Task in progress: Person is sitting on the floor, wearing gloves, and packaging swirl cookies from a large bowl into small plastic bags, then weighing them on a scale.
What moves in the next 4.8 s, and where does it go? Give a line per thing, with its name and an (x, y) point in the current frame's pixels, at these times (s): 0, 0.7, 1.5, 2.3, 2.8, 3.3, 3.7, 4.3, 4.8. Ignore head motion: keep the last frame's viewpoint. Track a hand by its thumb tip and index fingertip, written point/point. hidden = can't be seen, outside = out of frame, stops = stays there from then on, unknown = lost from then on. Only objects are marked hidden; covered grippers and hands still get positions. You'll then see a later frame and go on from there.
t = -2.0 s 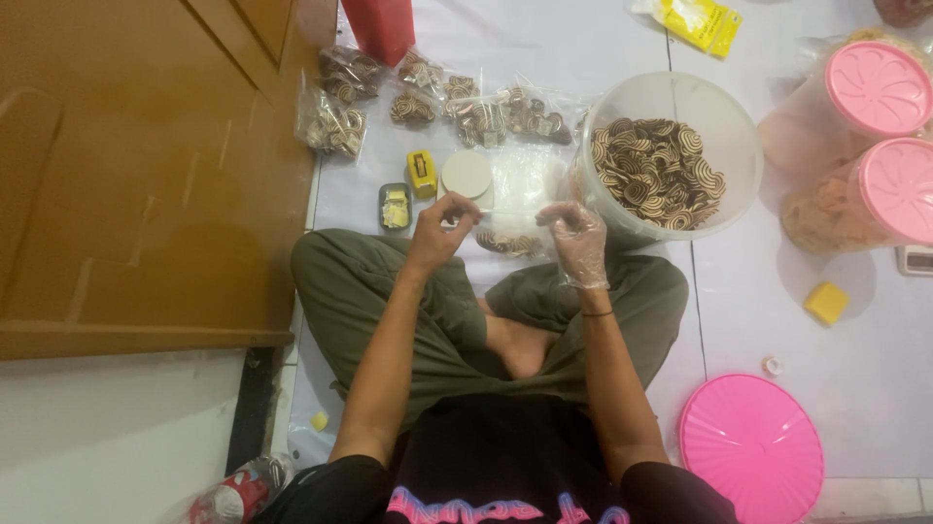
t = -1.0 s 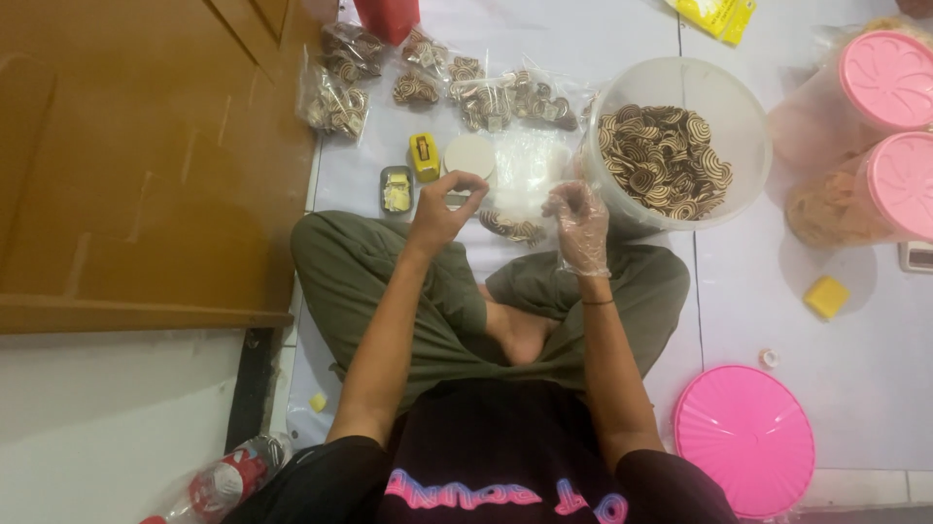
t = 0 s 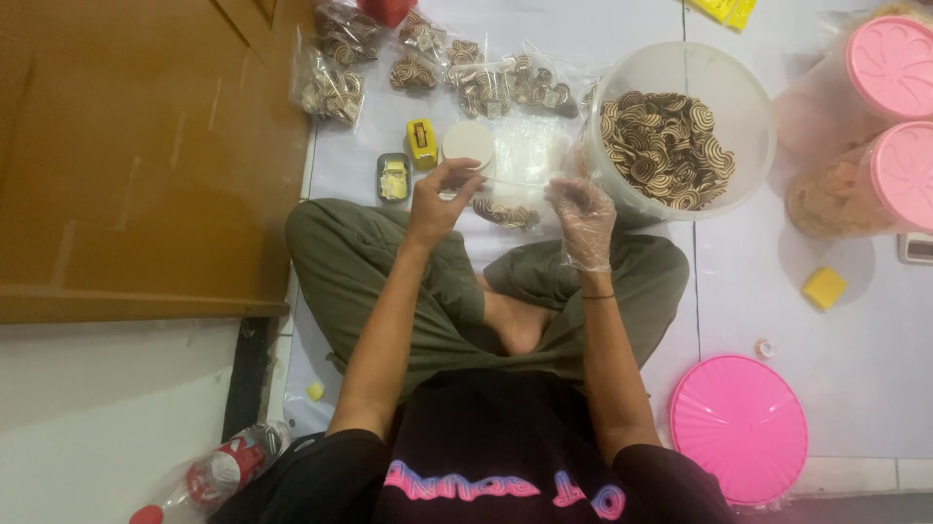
small clear bag of swirl cookies: (509, 208) (507, 216) (512, 203) (515, 205) (514, 207) (511, 199) (506, 205) (517, 198) (527, 179)
left hand: (482, 183)/(481, 167) (478, 187)/(481, 180) (486, 185)/(481, 170) (483, 195)/(489, 186) (480, 190)/(484, 186) (468, 186)/(481, 182) (475, 181)/(480, 171) (485, 174)/(495, 169) (501, 155)/(504, 140)
right hand: (545, 193)/(553, 183) (543, 193)/(550, 194) (546, 186)/(547, 177) (548, 192)/(549, 181) (545, 193)/(541, 187) (539, 184)/(537, 175) (532, 180)/(528, 181) (552, 166)/(551, 166) (561, 154)/(561, 151)

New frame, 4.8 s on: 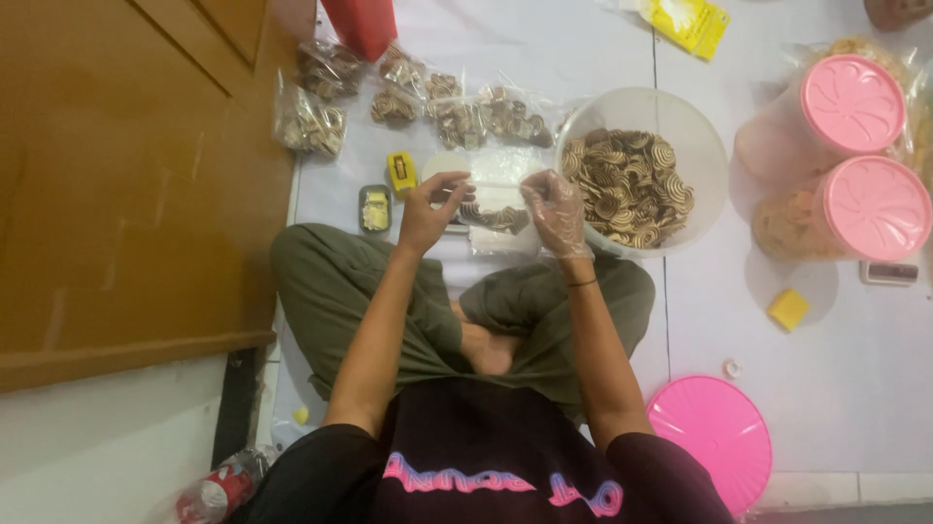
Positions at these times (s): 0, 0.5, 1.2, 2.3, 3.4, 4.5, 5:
small clear bag of swirl cookies: (494, 213) (487, 202) (477, 209) (454, 251) (459, 219) (470, 220) (453, 220)
left hand: (468, 190)/(470, 176) (459, 182)/(456, 176) (454, 194)/(454, 183) (462, 197)/(456, 216) (420, 200)/(417, 196) (405, 206)/(393, 194) (436, 197)/(437, 198)
right hand: (525, 188)/(525, 186) (515, 189)/(507, 180) (501, 183)/(503, 177) (448, 207)/(450, 230) (489, 188)/(482, 201) (490, 191)/(486, 205) (459, 207)/(461, 210)

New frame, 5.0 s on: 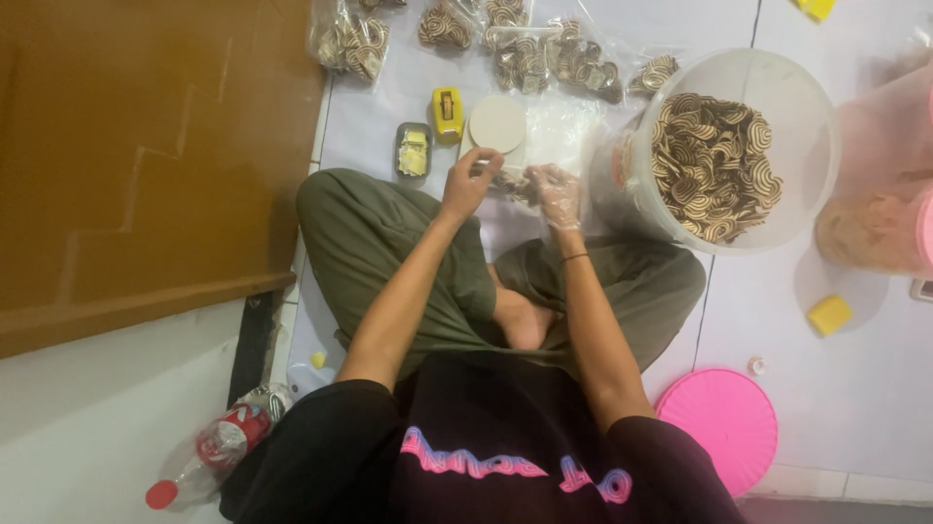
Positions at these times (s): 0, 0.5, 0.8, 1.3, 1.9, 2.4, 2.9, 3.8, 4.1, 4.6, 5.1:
small clear bag of swirl cookies: (515, 185) (512, 195) (512, 194) (527, 184) (529, 188) (534, 186) (533, 191) (523, 209) stops
left hand: (502, 157)/(499, 155) (500, 175)/(501, 166) (492, 172)/(496, 167) (514, 165)/(514, 156) (500, 162)/(513, 161) (512, 170)/(516, 158) (511, 176)/(515, 168) (508, 184)/(507, 176) (518, 190)/(507, 189) (516, 195)/(506, 191) (521, 200)/(513, 187)
right hand: (525, 171)/(525, 174) (529, 176)/(531, 173) (540, 176)/(535, 171) (559, 169)/(550, 156) (558, 174)/(557, 167) (565, 174)/(567, 171) (563, 190)/(559, 186) (546, 197)/(540, 199) (546, 202)/(536, 190) (534, 197)/(531, 197) (533, 198)/(535, 203)

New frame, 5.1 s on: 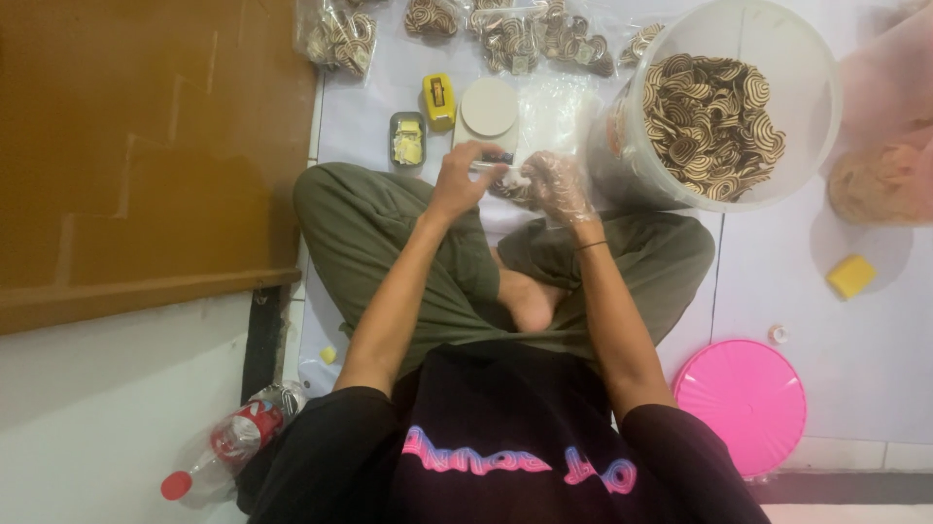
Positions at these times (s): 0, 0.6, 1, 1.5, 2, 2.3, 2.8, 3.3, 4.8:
small clear bag of swirl cookies: (510, 183) (514, 178) (520, 163) (517, 166) (514, 165) (515, 164) (517, 162) (515, 164) (517, 178)
left hand: (510, 169)/(502, 157) (488, 157)/(484, 161) (453, 143)/(438, 131) (444, 111)/(447, 113) (444, 108)/(446, 111) (448, 113)/(448, 119) (450, 122)/(449, 126) (449, 125)/(447, 129) (513, 173)/(511, 162)
right hand: (523, 167)/(526, 173) (544, 166)/(534, 162) (540, 146)/(540, 150) (532, 150)/(533, 157) (529, 151)/(530, 156) (533, 146)/(533, 153) (532, 147)/(533, 154) (533, 148)/(533, 155) (520, 171)/(519, 168)

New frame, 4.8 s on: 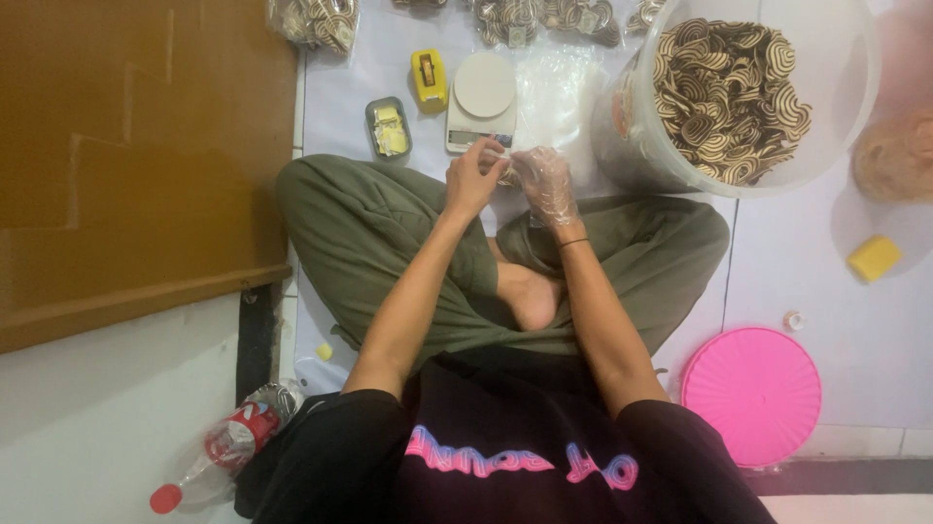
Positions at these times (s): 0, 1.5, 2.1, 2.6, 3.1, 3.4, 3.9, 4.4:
small clear bag of swirl cookies: (509, 169) (526, 174) (543, 127) (545, 110) stops
left hand: (504, 164)/(502, 152) (528, 148)/(528, 144) (540, 115)/(542, 116) (541, 112)/(545, 112) (541, 126)/(544, 124) stops
right hand: (512, 162)/(511, 159) (541, 148)/(535, 144) (555, 119)/(551, 117) (552, 116)/(547, 104) (551, 121)/(546, 117) stops

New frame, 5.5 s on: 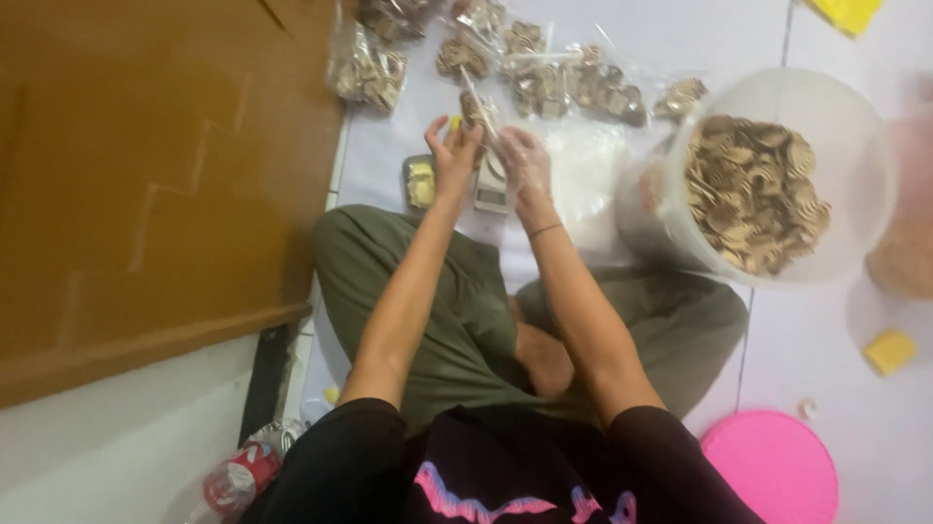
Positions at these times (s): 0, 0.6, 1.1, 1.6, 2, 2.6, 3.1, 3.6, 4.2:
small clear bag of swirl cookies: (478, 111) (405, 79) stops
empty clear plastic bag: (586, 189) (586, 189) (586, 189) (586, 189) (586, 189) (586, 189) (576, 179) (579, 190) (563, 203)
left hand: (479, 127)/(443, 117) (405, 107)/(382, 88) (397, 108)/(387, 96) (390, 113)/(364, 109) (511, 151)/(515, 136) (551, 230)/(564, 208) (558, 208)/(563, 192) (555, 214)/(566, 187) (507, 161)/(511, 144)
right hand: (502, 134)/(508, 126) (413, 110)/(422, 97) (419, 126)/(431, 105) (465, 127)/(469, 108) (570, 191)/(581, 173) (572, 219)/(571, 206) (569, 215)/(569, 221) (579, 211)/(572, 205) (536, 189)/(538, 174)

